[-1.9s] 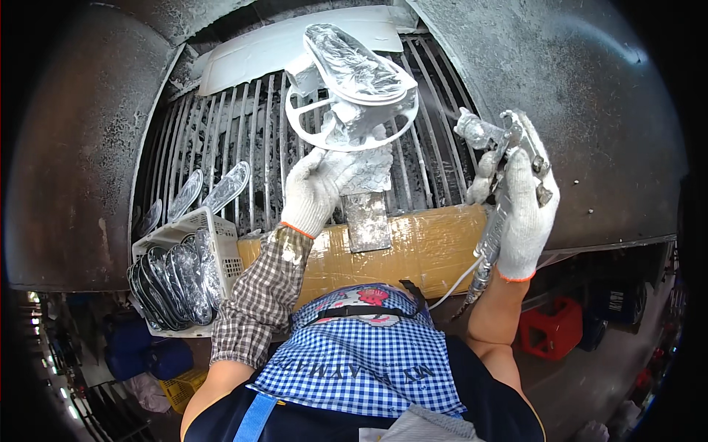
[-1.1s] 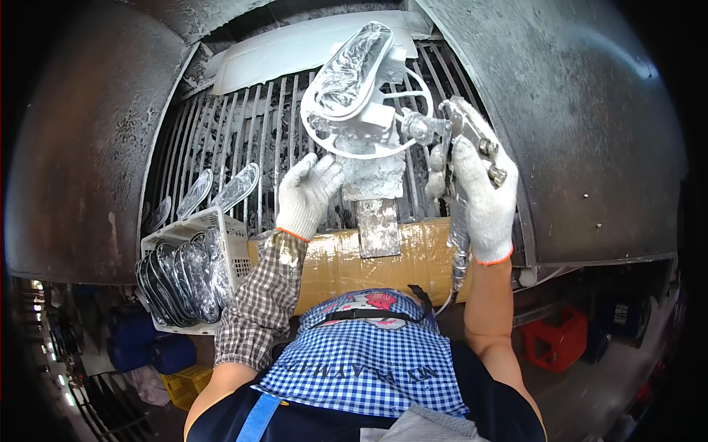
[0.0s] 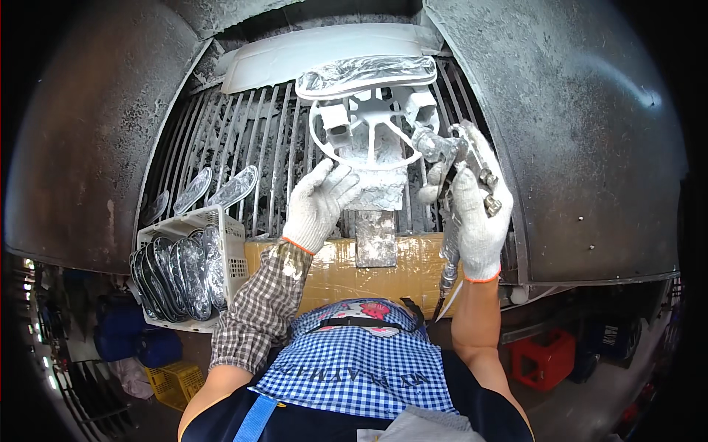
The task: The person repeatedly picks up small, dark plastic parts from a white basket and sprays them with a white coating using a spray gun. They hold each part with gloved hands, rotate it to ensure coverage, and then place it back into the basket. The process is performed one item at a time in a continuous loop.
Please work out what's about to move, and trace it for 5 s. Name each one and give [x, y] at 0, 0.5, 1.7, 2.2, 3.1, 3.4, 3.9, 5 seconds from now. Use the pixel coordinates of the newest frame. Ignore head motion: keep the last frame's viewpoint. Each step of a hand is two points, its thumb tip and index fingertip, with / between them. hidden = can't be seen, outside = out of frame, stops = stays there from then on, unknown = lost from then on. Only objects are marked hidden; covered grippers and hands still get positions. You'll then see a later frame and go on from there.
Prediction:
metal spray gun: [457, 155] [469, 208] [457, 240] [457, 240] [443, 231] [443, 231] [442, 231] [404, 230]
film-wrapped shoe sole: [366, 75] [366, 73] [236, 141] [288, 201] [268, 192] stops
film-wrapped shoe sole: [216, 266] [216, 266] [216, 266] [216, 266] [216, 266] [216, 266] [210, 268] [312, 216]
left hand: [321, 170]/[335, 162] [364, 130]/[375, 124] [237, 137]/[241, 134] [288, 196]/[294, 191] [213, 257]/[210, 253] [201, 298]/[187, 302] [206, 301]/[194, 304] [285, 238]/[286, 219]
right hand: [458, 168]/[464, 130] [466, 215]/[473, 189] [460, 243]/[464, 222] [459, 244]/[461, 222] [448, 228]/[449, 210] [446, 228]/[449, 210] [447, 230]/[451, 210] [393, 245]/[402, 213]

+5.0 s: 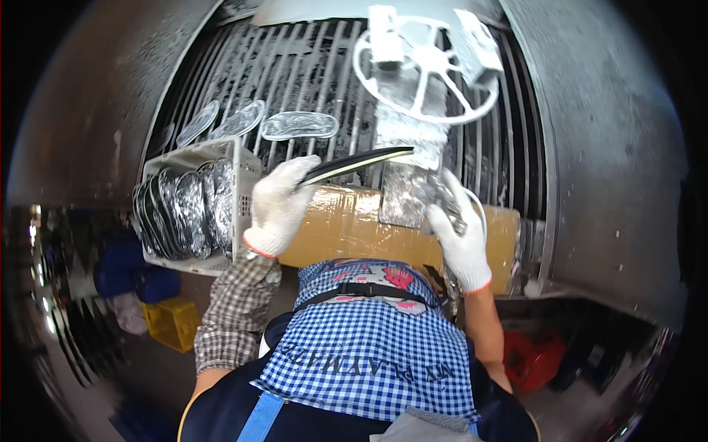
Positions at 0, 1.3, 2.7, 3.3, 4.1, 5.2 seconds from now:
metal spray gun: [442, 197] [498, 219] [500, 219] [499, 123] [497, 69] [561, 108]
film-wrapped shoe sole: [348, 165] [472, 64] [432, 2] [443, 1] [437, 1] [445, 5]
left hand: [308, 184]/[312, 162] [367, 52]/[356, 31] outside [353, 93]/[357, 94] [410, 123]/[421, 112] [385, 116]/[401, 108]
right hand: [430, 212]/[442, 178] [491, 221]/[507, 202] [495, 222]/[507, 198] [489, 140]/[500, 91] [487, 86]/[501, 46] [557, 117]/[564, 85]

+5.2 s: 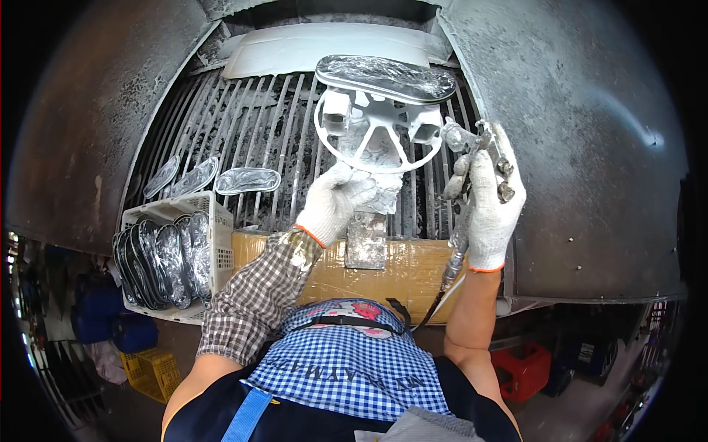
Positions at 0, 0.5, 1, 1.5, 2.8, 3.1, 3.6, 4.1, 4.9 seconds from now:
metal spray gun: [482, 146] [505, 149] [529, 164] [516, 182] [477, 149] [491, 147] [477, 141] [462, 145] [522, 171]
film-wrapped shoe sole: [385, 78] [390, 79] [397, 81] stops
left hand: [344, 170]/[358, 161] [328, 167]/[344, 156] [305, 152]/[317, 148] [354, 174]/[367, 165] [297, 137]/[307, 137] [292, 131]/[301, 129] [335, 171]/[346, 164] [340, 169]/[352, 160] [315, 156]/[331, 148]
right hand: [477, 154]/[487, 125] [505, 157]/[511, 132] [528, 174]/[536, 148] [521, 195]/[526, 162] [473, 160]/[477, 132] [490, 157]/[496, 130] [471, 151]/[480, 125] [459, 156]/[466, 127] [515, 181]/[529, 156]

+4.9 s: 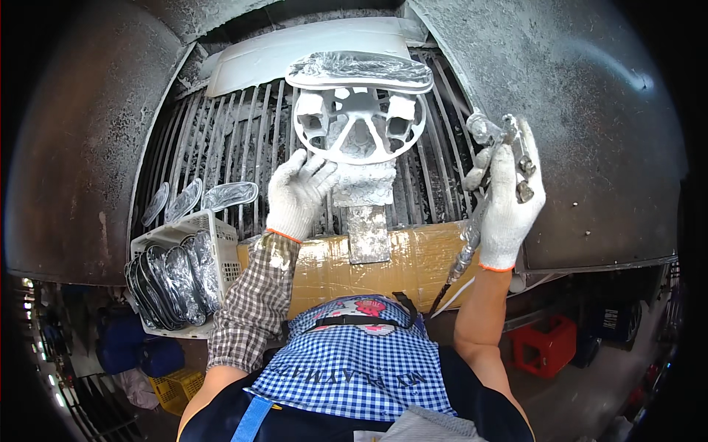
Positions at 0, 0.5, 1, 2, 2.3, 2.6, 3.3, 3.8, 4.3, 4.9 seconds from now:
metal spray gun: [504, 138] [500, 156] [506, 161] [444, 124] [465, 117] [471, 124] [466, 173] [468, 210] [462, 218] [456, 223]
film-wrapped shoe sole: [360, 72] [358, 73] [358, 75] [347, 75] [347, 72] [348, 69] [349, 68] [348, 67] [325, 69] [219, 169]
left hand: [294, 160]/[311, 149] [290, 156]/[302, 150] [312, 164]/[329, 157] [296, 161]/[315, 157] [302, 162]/[322, 155] [303, 161]/[328, 151] [321, 161]/[336, 159] [365, 70]/[368, 67] [320, 82]/[321, 72] [213, 189]/[211, 162]
right hand: [497, 149]/[510, 120] [500, 168]/[510, 136] [507, 176]/[510, 141] [445, 136]/[449, 104] [469, 122]/[472, 95] [465, 136]/[473, 104] [466, 180]/[470, 153] [467, 218]/[474, 195] [460, 226]/[467, 203] [457, 225]/[458, 204]

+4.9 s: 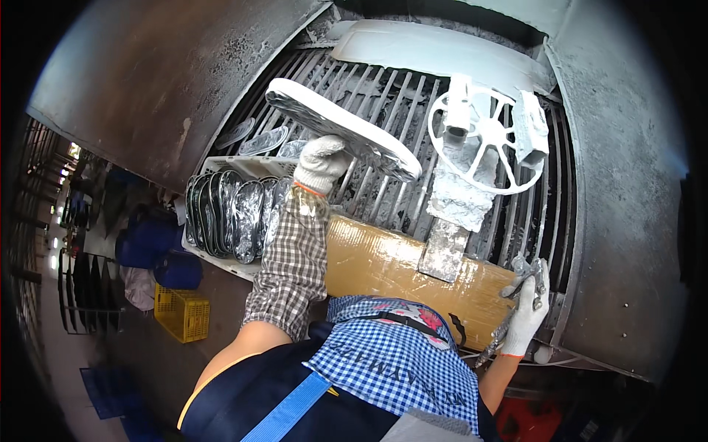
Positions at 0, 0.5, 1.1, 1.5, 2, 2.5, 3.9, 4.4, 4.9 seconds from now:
metal spray gun: [529, 276] [527, 277] [522, 276] [522, 274] [519, 271] [512, 266] [506, 266] [510, 270] [535, 271]
film-wrapped shoe sole: [344, 128] [333, 121] [369, 164] [387, 196] [375, 152] [368, 152] stops
film-wrapped shoe sole: [273, 215] [273, 215] [273, 215] [273, 215] [273, 215] [273, 215] [284, 208] [256, 177] [495, 154]
left hand: [330, 144]/[339, 119] [321, 137]/[320, 109] [365, 167]/[367, 162] [384, 200]/[384, 196] [370, 160]/[375, 165] [307, 199]/[304, 194] [283, 243]/[277, 244] [217, 184]/[215, 182] [428, 151]/[423, 118]
right hand: [530, 278]/[537, 261] [530, 278]/[538, 260] [522, 279]/[531, 262] [523, 277]/[533, 259] [514, 272]/[520, 258] [514, 267]/[520, 253] [509, 268]/[518, 251] [505, 275]/[515, 260] [525, 280]/[546, 257]

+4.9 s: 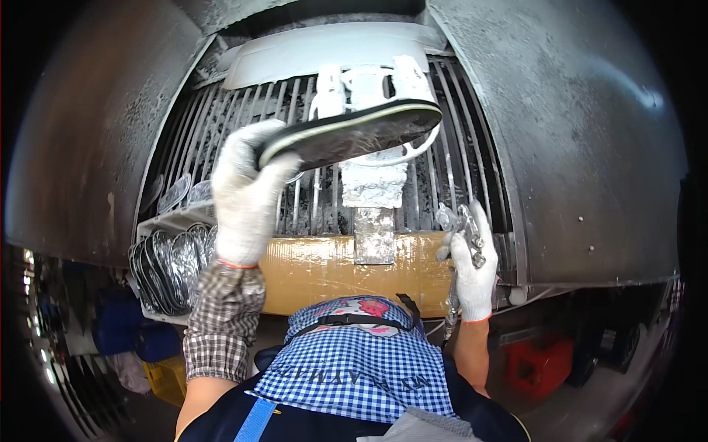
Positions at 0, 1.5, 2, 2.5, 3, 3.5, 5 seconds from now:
metal spray gun: [462, 224] [466, 221] [468, 223] [469, 222] [472, 216] [401, 134] [470, 118]
film-wrapped shoe sole: [348, 133] [365, 53] [369, 63] [371, 68] stops
left hand: [290, 156]/[278, 127] [297, 47]/[298, 38] [325, 54]/[323, 46] [312, 62]/[307, 56] [286, 86]/[270, 80] [360, 168]/[369, 150] [366, 169]/[376, 157]
right hand: [453, 237]/[470, 207] [458, 228]/[474, 202] [462, 230]/[476, 205] [461, 230]/[474, 205] [466, 226]/[478, 198] [398, 162]/[410, 102] [467, 129]/[478, 96]

